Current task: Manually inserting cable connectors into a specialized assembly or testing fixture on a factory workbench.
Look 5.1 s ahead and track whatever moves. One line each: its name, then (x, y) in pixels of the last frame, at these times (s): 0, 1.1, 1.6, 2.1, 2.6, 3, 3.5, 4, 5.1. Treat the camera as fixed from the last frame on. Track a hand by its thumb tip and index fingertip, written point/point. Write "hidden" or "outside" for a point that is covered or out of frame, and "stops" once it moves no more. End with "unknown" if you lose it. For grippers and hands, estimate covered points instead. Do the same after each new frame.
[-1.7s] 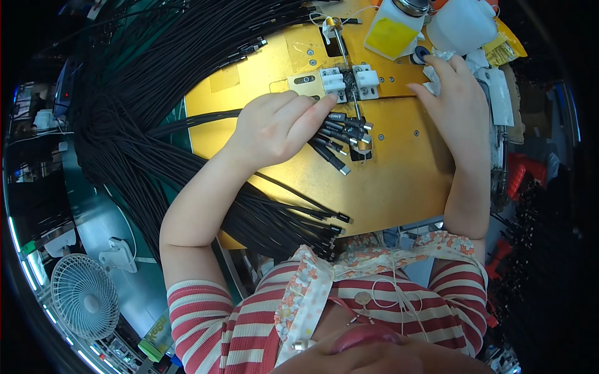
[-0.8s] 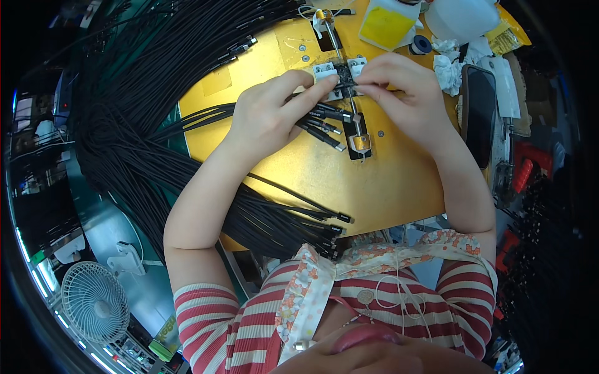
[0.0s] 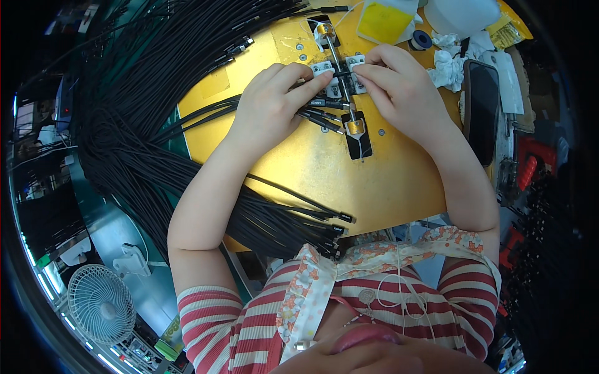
small bunch of black USB cables: (307, 107) (300, 135) (300, 147) (303, 146) (308, 138) (305, 114) (303, 110) (306, 109) (301, 125)
left hand: (299, 102)/(330, 80) (313, 119)/(319, 101) (315, 137)/(326, 118) (325, 141)/(334, 124) (323, 128)/(325, 112) (299, 106)/(331, 80) (299, 104)/(328, 78) (314, 106)/(329, 78) (308, 131)/(317, 112)
right hand: (363, 80)/(361, 71) (351, 101)/(353, 105) (357, 132)/(360, 125) (360, 164)/(362, 149) (356, 123)/(354, 118) (359, 80)/(357, 73) (359, 80)/(358, 72) (343, 118)/(338, 109) (367, 115)/(364, 110)

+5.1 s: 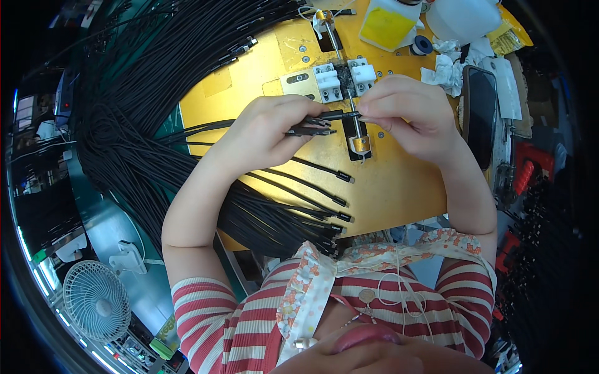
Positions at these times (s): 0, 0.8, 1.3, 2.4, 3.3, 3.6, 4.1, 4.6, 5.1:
small bunch of black USB cables: (304, 124) (303, 104) (303, 104) (301, 104) (307, 108) (310, 96) (312, 86) (314, 81) (308, 77)
left hand: (310, 131)/(319, 113) (298, 103)/(329, 79) (301, 108)/(325, 79) (287, 101)/(327, 76) (313, 108)/(327, 81) (303, 104)/(319, 86) (306, 99)/(311, 80) (304, 103)/(328, 81) (302, 99)/(329, 77)
right hand: (368, 117)/(366, 112) (359, 77)/(360, 73) (349, 98)/(347, 90) (358, 77)/(356, 70) (356, 125)/(360, 113) (363, 105)/(360, 95) (360, 89)/(359, 81) (360, 82)/(361, 75) (363, 86)/(360, 78)

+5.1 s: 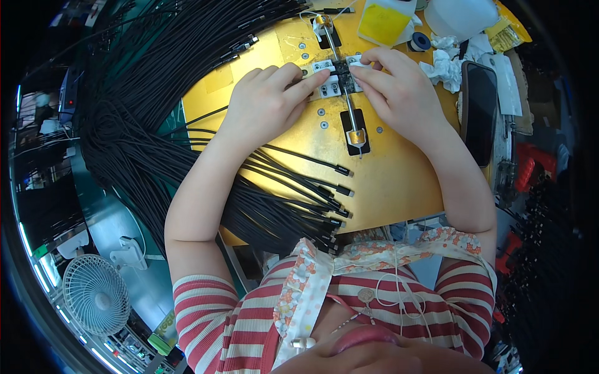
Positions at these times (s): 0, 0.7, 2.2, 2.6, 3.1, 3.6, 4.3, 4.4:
large bundle of black USB cables: (271, 208) (271, 208) (203, 33) (225, 42) (225, 29) stops
green-lidded drink bottle: (165, 332) (165, 332) (165, 332) (165, 332) (165, 332) (155, 302) (160, 327) (160, 327)
left hand: (301, 96)/(328, 74) (254, 65)/(253, 59) (192, 82)/(186, 64) (222, 109)/(208, 99) (150, 295)/(156, 293) (154, 283)/(154, 292) (175, 315)/(177, 332) (189, 308)/(188, 319)
right hand: (361, 83)/(358, 75) (352, 54)/(351, 46) (353, 67)/(351, 61) (376, 67)/(372, 59) (389, 49)/(383, 42) (388, 48)/(381, 40) (391, 58)/(387, 48) (371, 65)/(368, 56)

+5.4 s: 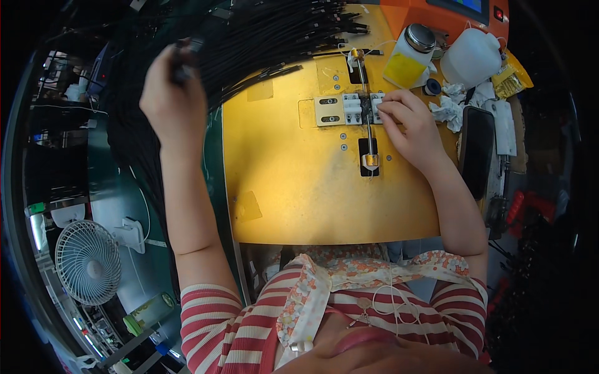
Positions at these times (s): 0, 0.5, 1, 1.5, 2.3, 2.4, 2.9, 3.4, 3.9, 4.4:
small bunch of black USB cables: (184, 64) (348, 149) (346, 144) (337, 136) (337, 133) (337, 133) (337, 134) (333, 133) (328, 138) (336, 139)
left hand: (192, 58)/(186, 47) (336, 137)/(354, 118) (341, 129)/(363, 111) (328, 125)/(352, 110) (329, 125)/(353, 109) (330, 124)/(352, 109) (322, 131)/(357, 109) (325, 123)/(353, 109) (320, 122)/(351, 105) (342, 128)/(350, 111)
right hand: (382, 115)/(383, 109) (378, 144)/(376, 129) (387, 121)/(386, 114) (377, 113)/(379, 109) (380, 135)/(380, 128) (380, 127)/(380, 122) (383, 113)/(382, 107) (380, 117)/(380, 112) (381, 124)/(381, 111) (375, 118)/(378, 123)

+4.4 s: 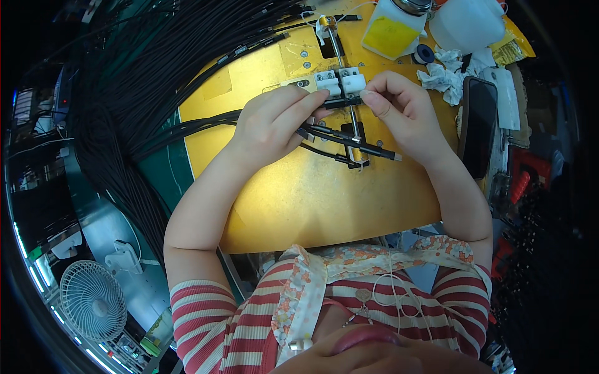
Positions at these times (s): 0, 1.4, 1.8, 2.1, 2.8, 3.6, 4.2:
small bunch of black USB cables: (314, 127) (317, 198) (322, 198) (329, 185) (331, 184) (326, 160) (314, 151)
crumpled white tissue: (442, 81) (439, 66) (376, 59) (352, 48) (424, 67) (449, 78) (449, 78)
left hand: (320, 112)/(326, 92) (319, 215)/(336, 204) (321, 213)/(341, 202) (328, 205)/(341, 191) (329, 200)/(347, 183) (328, 145)/(333, 109) (322, 149)/(327, 103)
right hand: (359, 98)/(362, 102) (434, 77)/(434, 66) (384, 65)/(381, 51) (350, 55)/(353, 47) (427, 82)/(429, 67) (343, 155)/(329, 147) (341, 160)/(331, 154)

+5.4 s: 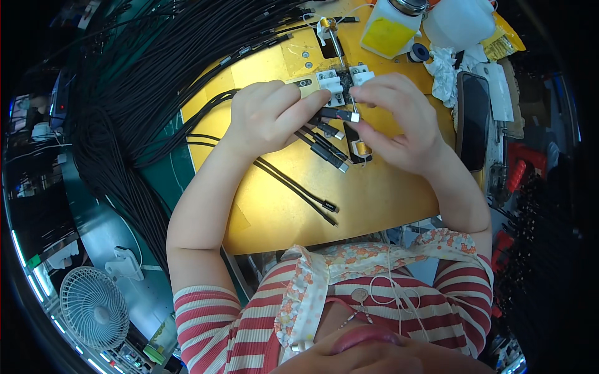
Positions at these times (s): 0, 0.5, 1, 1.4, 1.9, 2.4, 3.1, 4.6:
small bunch of black USB cables: (314, 128) (312, 122) (308, 117) (308, 117) (304, 113) (336, 148) (320, 116) (339, 164)
left hand: (314, 114)/(326, 97) (299, 110)/(331, 90) (305, 110)/(333, 89) (310, 110)/(331, 89) (306, 105)/(320, 85) (337, 143)/(327, 136) (310, 107)/(329, 89) (335, 173)/(354, 152)
right hand: (353, 131)/(352, 117) (357, 89)/(359, 84) (362, 87)/(363, 84) (349, 123)/(344, 114) (361, 97)/(361, 89) (364, 132)/(365, 124) (360, 84)/(360, 80) (383, 152)/(379, 116)

